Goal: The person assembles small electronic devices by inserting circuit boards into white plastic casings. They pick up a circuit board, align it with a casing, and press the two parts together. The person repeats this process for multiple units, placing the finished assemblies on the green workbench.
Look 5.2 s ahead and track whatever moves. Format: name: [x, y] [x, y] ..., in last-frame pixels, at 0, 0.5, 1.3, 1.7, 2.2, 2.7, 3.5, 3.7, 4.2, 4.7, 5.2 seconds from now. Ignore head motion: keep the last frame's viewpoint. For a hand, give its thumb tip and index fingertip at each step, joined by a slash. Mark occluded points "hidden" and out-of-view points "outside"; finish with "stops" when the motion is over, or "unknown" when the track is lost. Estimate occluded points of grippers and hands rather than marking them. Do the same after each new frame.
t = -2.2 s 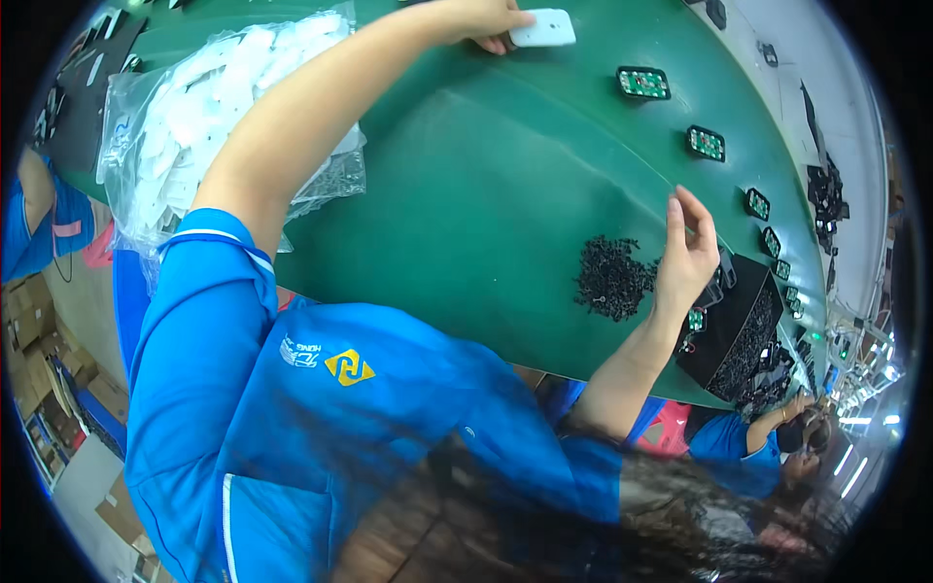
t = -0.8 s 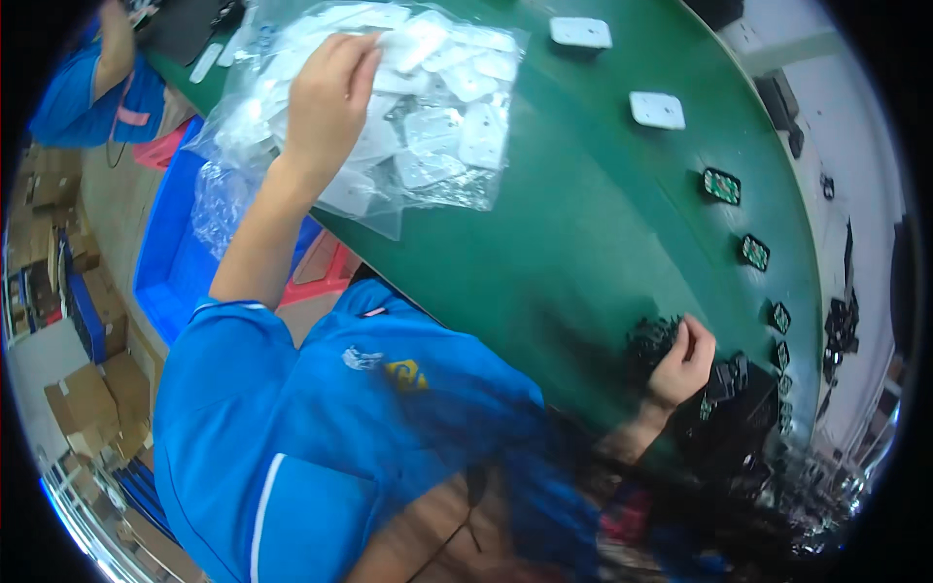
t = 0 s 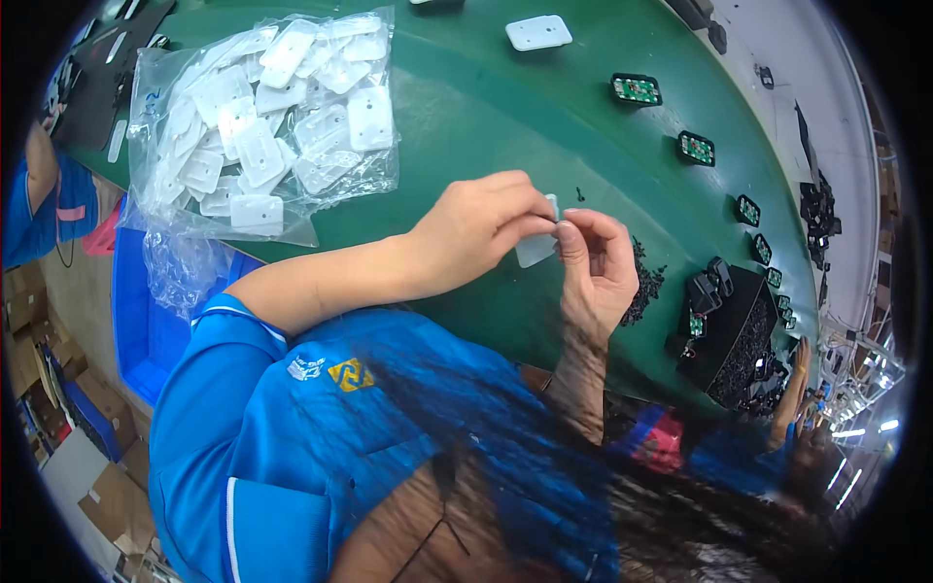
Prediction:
translucent white plastic cover: [538, 233] [535, 218] [545, 217] [545, 233] [536, 214] [486, 184] [490, 166] [490, 166] [490, 166] [508, 165] [503, 177]
black casing with circuit board: [636, 90] [636, 90] [636, 90] [636, 90] [636, 90] [628, 84] [573, 235] [562, 244] [561, 259] [593, 167] [512, 167]
small black plastic pin: [560, 222] [546, 221] [539, 224] [534, 216] [528, 208] hidden hidden hidden hidden hidden hidden
left hand: [539, 223]/[549, 211] [520, 221]/[538, 172] [524, 235]/[526, 220] [525, 238]/[526, 233] [510, 191]/[525, 185] [485, 155]/[493, 146] [548, 243]/[565, 187] [536, 263]/[563, 203] [536, 261]/[558, 211] [489, 200]/[509, 154] [462, 175]/[511, 139]
right hand: [561, 226]/[567, 217] [554, 233]/[561, 232] [534, 228]/[548, 235] [534, 246]/[552, 232] [529, 227]/[540, 217] [622, 99]/[639, 58] [581, 230]/[590, 224] [570, 245]/[580, 240] [594, 266]/[542, 235] [581, 184]/[610, 146] [534, 190]/[536, 150]

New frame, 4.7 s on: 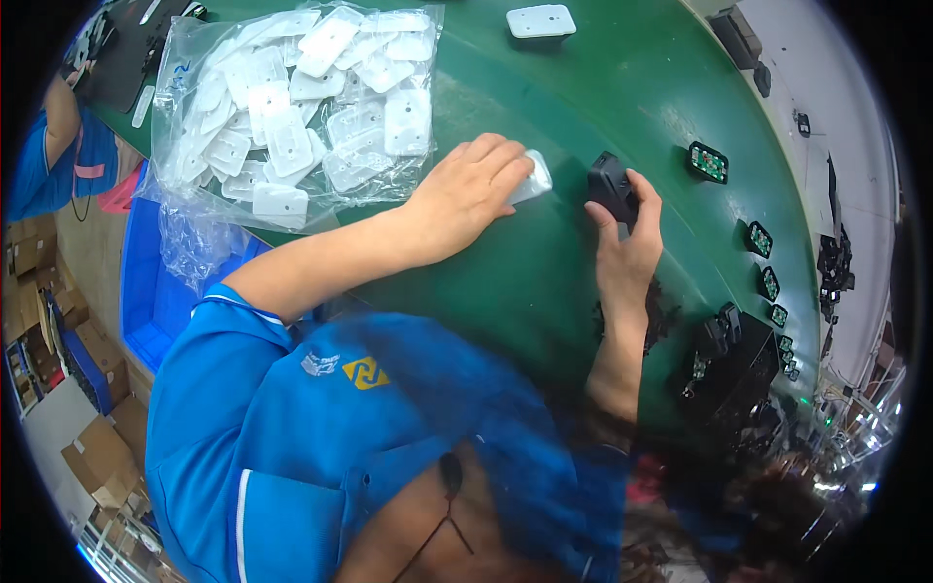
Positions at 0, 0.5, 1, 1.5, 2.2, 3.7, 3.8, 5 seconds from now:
translucent white plastic cover: [528, 176] [519, 189] [572, 158] [612, 135] [642, 80] [622, 73] stops
black casing with circuit board: [612, 189] [527, 179] [527, 180] [615, 120] hidden [621, 94] stops
left hand: [506, 208]/[531, 165] [480, 180]/[533, 151] [471, 193]/[520, 167] [599, 123]/[586, 107] [610, 86]/[620, 61] [530, 250]/[543, 218] [525, 241]/[534, 222] [519, 207]/[519, 195]
right hand: [599, 203]/[633, 169] [551, 204]/[557, 165] [537, 209]/[543, 169] [635, 206]/[647, 198] [621, 241]/[627, 241] [563, 259]/[579, 247] [576, 255]/[585, 244] [567, 258]/[578, 256]

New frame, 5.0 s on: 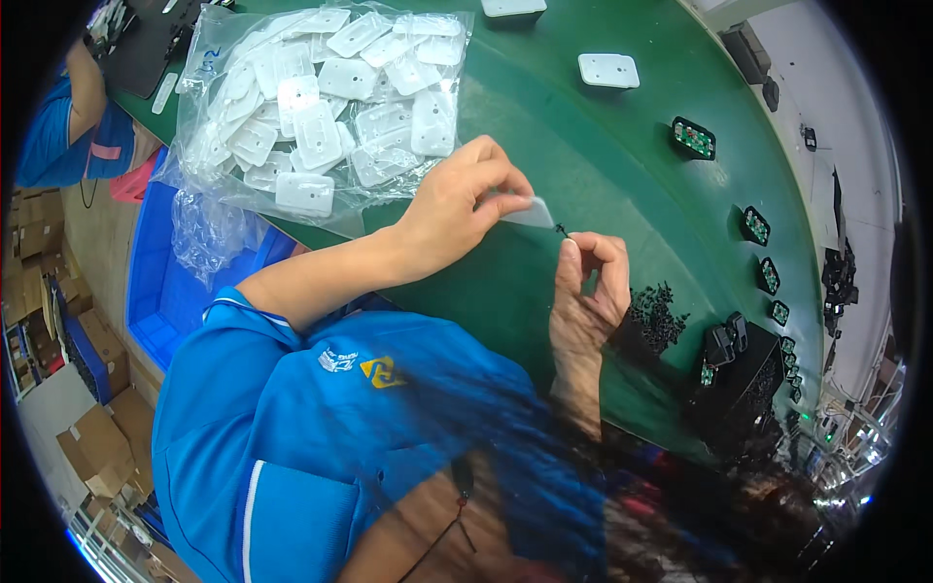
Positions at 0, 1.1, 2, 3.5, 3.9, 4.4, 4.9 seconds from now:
translucent white plastic cover: [525, 213] [553, 225] [557, 205] [574, 209] [574, 209] [574, 209] [548, 205]
black casing with circuit board: [692, 138] [692, 138] [692, 138] [627, 297] [630, 297] [617, 340] [642, 235]
small black plastic pin: [561, 229] [547, 229] [553, 197] hidden hidden [565, 208] hidden
left hand: [517, 194]/[518, 183] [535, 232]/[536, 227] [544, 178]/[543, 179] [598, 286]/[624, 244] [603, 292]/[634, 250] [578, 353]/[632, 299] [540, 235]/[557, 178]
right hand: [562, 242]/[573, 239] [554, 242]/[577, 237] [636, 185]/[656, 174] [619, 295]/[637, 288] [625, 300]/[637, 290] [614, 331]/[611, 278] [622, 241]/[664, 219]

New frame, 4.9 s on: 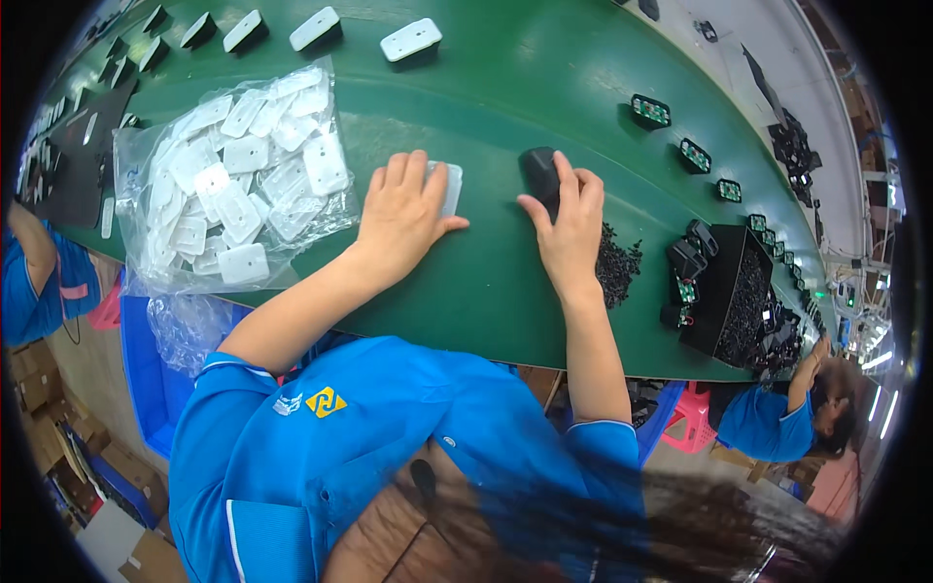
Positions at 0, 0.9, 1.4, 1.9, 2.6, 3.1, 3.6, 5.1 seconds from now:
translucent white plastic cover: [442, 189] [460, 189] hidden hidden [518, 58] [524, 49] [494, 45] [494, 45]
black casing with circuit board: [544, 179] [485, 184] [466, 190] [484, 183] [511, 104] [525, 65] [497, 61] [497, 61]
translucent white plastic cover: hidden hidden hidden hidden hidden hidden [243, 116] [490, 252]
left hand: [454, 219]/[445, 163] [428, 191]/[453, 140] [420, 204]/[461, 174] [447, 199]/[464, 157] [506, 46]/[495, 54] [522, 41]/[489, 13] [272, 151]/[269, 136] [499, 242]/[501, 229]
right hand: [532, 194]/[562, 156] [507, 211]/[510, 171] [492, 213]/[480, 174] [494, 189]/[489, 159] [640, 223]/[645, 219] [609, 229]/[614, 229] [639, 221]/[640, 222] [516, 236]/[525, 230]

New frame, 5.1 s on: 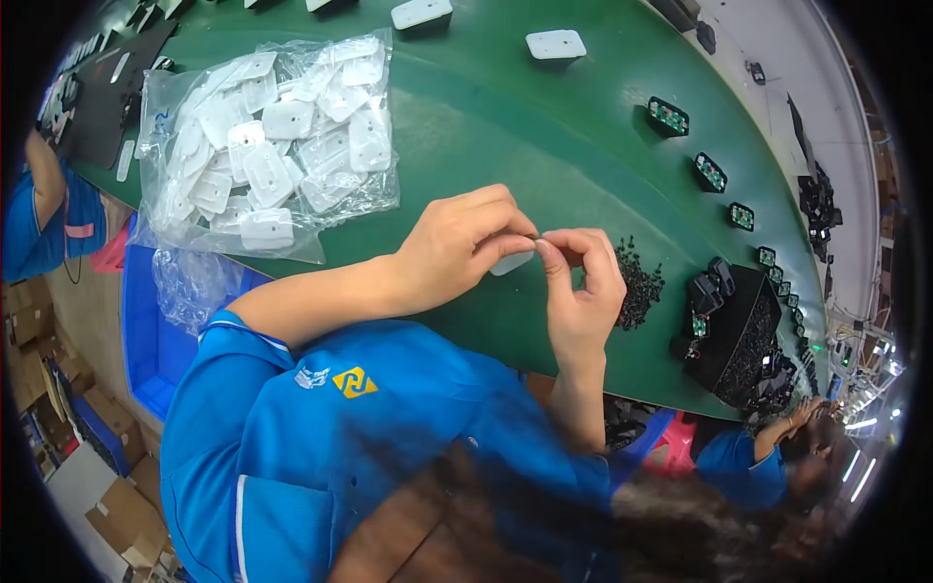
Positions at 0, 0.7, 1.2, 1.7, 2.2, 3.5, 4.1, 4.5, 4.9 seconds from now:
translucent white plastic cover: [513, 257] [540, 212] [541, 218] [537, 221] [544, 237] [503, 216] stops
black casing with circuit board: [668, 117] [668, 117] [668, 117] [668, 117] [668, 117] [569, 204] [560, 258] [556, 262] [563, 283]
small black plastic pin: [538, 238] [519, 228] [529, 224] [531, 225] [533, 234] hidden hidden hidden hidden
left hand: [522, 245]/[526, 233] [510, 215]/[516, 206] [518, 235]/[523, 222] [516, 228]/[516, 220] [513, 228]/[527, 218] [544, 220]/[562, 183] [536, 274]/[563, 221] [535, 286]/[561, 225] [533, 305]/[571, 241]
right hand: [541, 242]/[551, 237] [526, 239]/[536, 241] [534, 234]/[545, 238] [548, 237]/[576, 223] [542, 239]/[549, 240] [571, 245]/[593, 205] [575, 257]/[587, 243] [570, 268]/[579, 264] [589, 274]/[551, 217]

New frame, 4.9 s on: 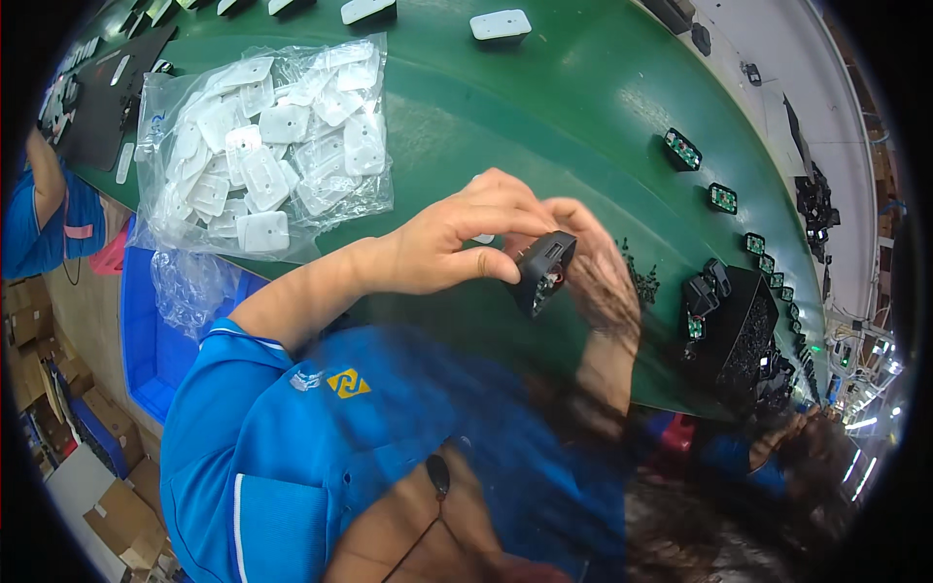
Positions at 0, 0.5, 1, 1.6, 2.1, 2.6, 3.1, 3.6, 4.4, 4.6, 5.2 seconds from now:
translucent white plastic cover: [483, 211] [489, 212] [504, 197] hidden hidden [570, 85] [562, 67] [549, 64] stops
black casing with circuit board: [544, 273] [577, 205] [542, 191] [513, 197] [524, 196] [548, 129] [563, 84] [551, 82] stops
translucent white plastic cover: hidden hidden hidden hidden hidden hidden hidden hidden hidden [315, 93] [522, 225]
small black plastic pin: hidden hidden hidden hidden hidden hidden hidden hidden [596, 214] [579, 217] [514, 229]
left hand: [515, 295]/[553, 232] [488, 251]/[484, 176] [481, 192]/[508, 163] [452, 200]/[503, 184] [482, 209]/[513, 172] [559, 76]/[541, 85] [543, 53]/[511, 30] [297, 152]/[297, 128] [239, 78]/[234, 71] [291, 95]/[290, 98] [499, 234]/[504, 229]
right hand: [570, 263]/[533, 211] [571, 223]/[592, 198] [558, 219]/[565, 183] [530, 217]/[521, 185] [534, 207]/[533, 168] [671, 220]/[673, 206] [635, 248]/[644, 244] [651, 241]/[655, 239] [600, 223]/[601, 219] [580, 229]/[579, 225] [516, 245]/[526, 249]

